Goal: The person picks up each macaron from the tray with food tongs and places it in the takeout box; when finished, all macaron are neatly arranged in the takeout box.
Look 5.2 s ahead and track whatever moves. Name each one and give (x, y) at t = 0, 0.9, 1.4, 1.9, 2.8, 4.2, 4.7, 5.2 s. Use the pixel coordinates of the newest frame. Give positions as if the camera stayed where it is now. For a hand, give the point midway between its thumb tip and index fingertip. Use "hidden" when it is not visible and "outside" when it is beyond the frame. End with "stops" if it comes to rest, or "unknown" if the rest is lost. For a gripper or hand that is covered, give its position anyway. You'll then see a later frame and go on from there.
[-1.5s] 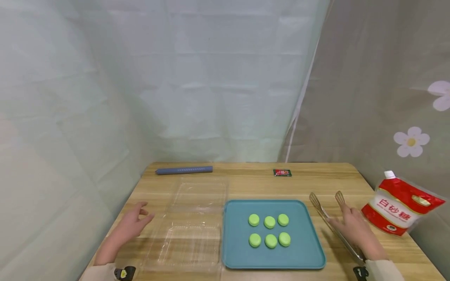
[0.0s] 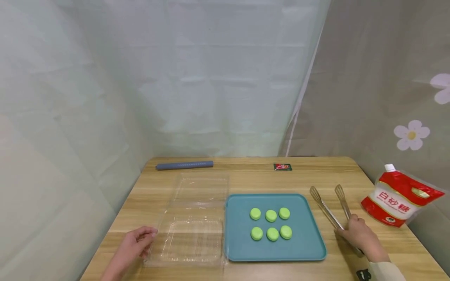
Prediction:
metal food tongs: (337, 217) (337, 203) (328, 192) (317, 189) (288, 201) (273, 213) (274, 215) (268, 212)
green macaron: (255, 214) (255, 214) (255, 214) (255, 214) (255, 214) (255, 214) (256, 212) (253, 205)
right hand: (337, 229) (337, 216) (333, 213) (321, 207) (295, 213) (285, 221) stops

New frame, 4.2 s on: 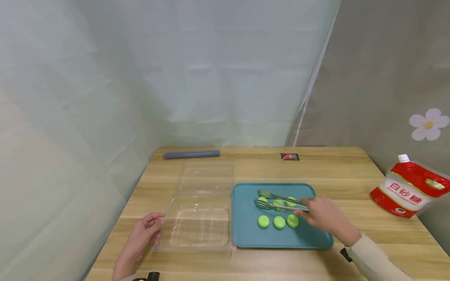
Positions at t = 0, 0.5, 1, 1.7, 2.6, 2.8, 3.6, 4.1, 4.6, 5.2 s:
metal food tongs: (284, 203) (284, 203) (282, 197) (255, 187) (217, 186) (208, 190) (204, 206) (203, 208) (205, 205) (217, 200)
green macaron: (262, 202) (262, 202) (260, 194) (231, 184) (192, 185) (185, 191) (185, 209) stops
right hand: (291, 211) (292, 213) (292, 209) (266, 197) (229, 196) (222, 199) (214, 212) (213, 214) (216, 213) (225, 206)

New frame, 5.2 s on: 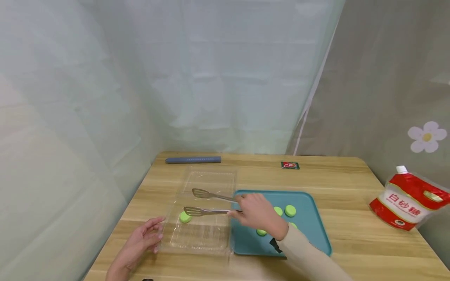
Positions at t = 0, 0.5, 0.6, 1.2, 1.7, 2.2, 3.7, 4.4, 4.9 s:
metal food tongs: (217, 205) (234, 200) (237, 201) (255, 204) (278, 210) (294, 215) (288, 210) (272, 199) (254, 199)
green macaron: (278, 212) (278, 212) (278, 212) (278, 212) (278, 212) (278, 212) (265, 204) (248, 193) (230, 194)
right hand: (224, 210) (242, 207) (245, 208) (262, 214) (285, 222) (301, 225) (298, 222) (280, 212) (263, 211)

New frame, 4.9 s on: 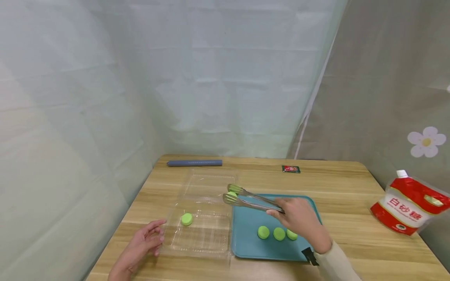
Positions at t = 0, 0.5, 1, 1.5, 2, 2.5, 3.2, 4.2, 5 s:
metal food tongs: (255, 201) (238, 208) (228, 212) (225, 216) (225, 217) (231, 211) (260, 207) (298, 217) (312, 222)
green macaron: (231, 197) (214, 206) (206, 213) (204, 218) stops
right hand: (264, 214) (247, 218) (236, 219) (232, 223) (232, 224) (237, 218) (267, 216) (304, 230) (319, 237)

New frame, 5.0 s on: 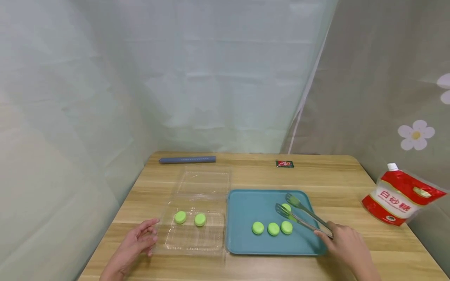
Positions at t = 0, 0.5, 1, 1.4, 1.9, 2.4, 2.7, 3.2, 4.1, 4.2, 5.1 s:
metal food tongs: (306, 217) (307, 217) (302, 216) (294, 212) (283, 206) (273, 200) (261, 201) (242, 208) (233, 215) (233, 215) (238, 212)
green macaron: (285, 209) (286, 208) (280, 207) (272, 203) (261, 198) (249, 194) (236, 195) (218, 208) (213, 218) stops
right hand: (313, 232) (314, 235) (309, 232) (302, 229) (292, 221) (281, 215) (270, 215) (251, 219) (240, 224) (240, 224) (245, 220)

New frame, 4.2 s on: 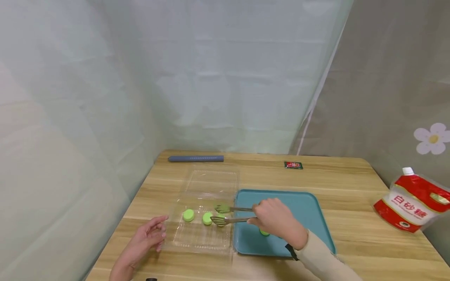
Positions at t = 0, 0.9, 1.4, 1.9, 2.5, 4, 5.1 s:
metal food tongs: (240, 215) (246, 212) (260, 209) (279, 218) (289, 231) (285, 215) (248, 199)
green macaron: (264, 231) (264, 231) (264, 231) (264, 231) (264, 231) (259, 214) (220, 199)
right hand: (247, 224) (253, 220) (268, 219) (286, 229) (297, 239) (296, 228) (260, 210)

